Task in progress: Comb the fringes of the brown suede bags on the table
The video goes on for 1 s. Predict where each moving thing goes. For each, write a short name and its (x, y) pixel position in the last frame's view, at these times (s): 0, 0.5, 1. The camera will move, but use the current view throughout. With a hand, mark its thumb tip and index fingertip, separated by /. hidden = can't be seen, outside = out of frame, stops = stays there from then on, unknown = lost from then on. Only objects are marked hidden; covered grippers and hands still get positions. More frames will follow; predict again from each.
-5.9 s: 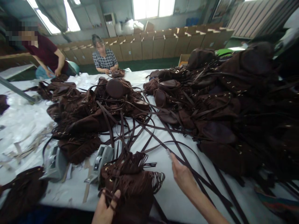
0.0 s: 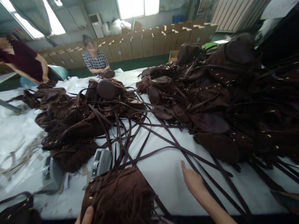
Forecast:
right hand: (188, 170)/(181, 159) (166, 184)/(153, 167) (178, 166)/(172, 150)

